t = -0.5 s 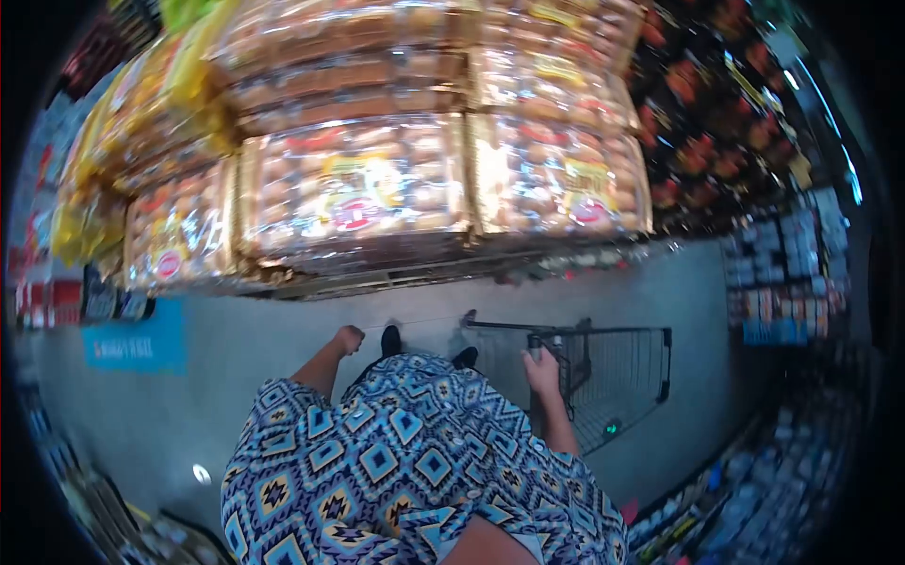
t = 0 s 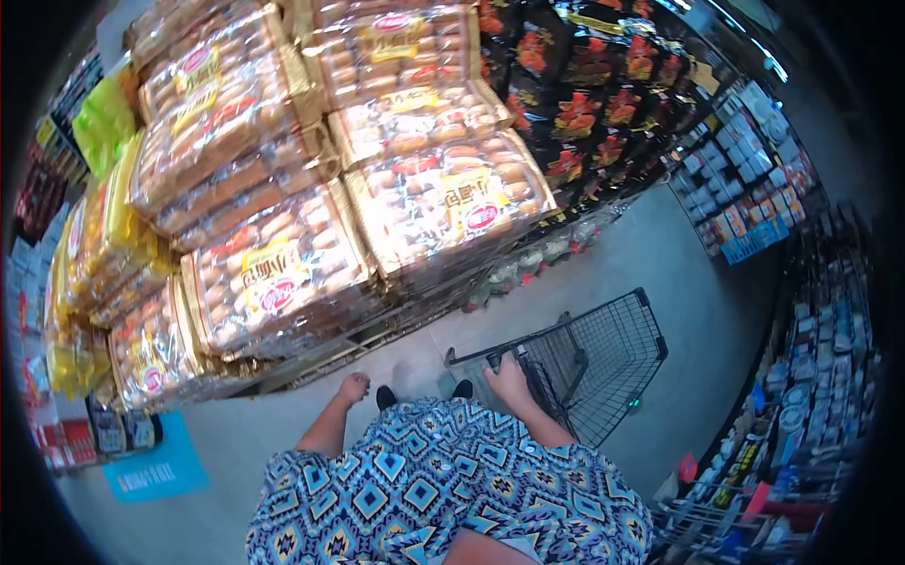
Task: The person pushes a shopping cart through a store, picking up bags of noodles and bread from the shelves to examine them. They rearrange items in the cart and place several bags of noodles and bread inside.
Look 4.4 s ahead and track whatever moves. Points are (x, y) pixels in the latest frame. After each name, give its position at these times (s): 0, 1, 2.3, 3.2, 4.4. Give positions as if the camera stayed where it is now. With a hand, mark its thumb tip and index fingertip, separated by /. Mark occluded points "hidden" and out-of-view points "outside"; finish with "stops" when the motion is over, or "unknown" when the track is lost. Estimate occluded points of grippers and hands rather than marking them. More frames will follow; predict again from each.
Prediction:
black wire shopping cart: (591, 364) (637, 327) (663, 264) (657, 241) (657, 241)
black noodle bag with yellow stripe: (534, 42) (534, 42) (534, 42) (534, 42) (579, 39)
left hand: (368, 379)/(369, 383) (407, 370)/(406, 375) (465, 304)/(467, 308) (471, 322)/(474, 324) (474, 316)/(477, 323)
right hand: (484, 371)/(501, 368) (547, 320)/(553, 317) (605, 284)/(610, 281) (614, 19)/(612, 6) outside

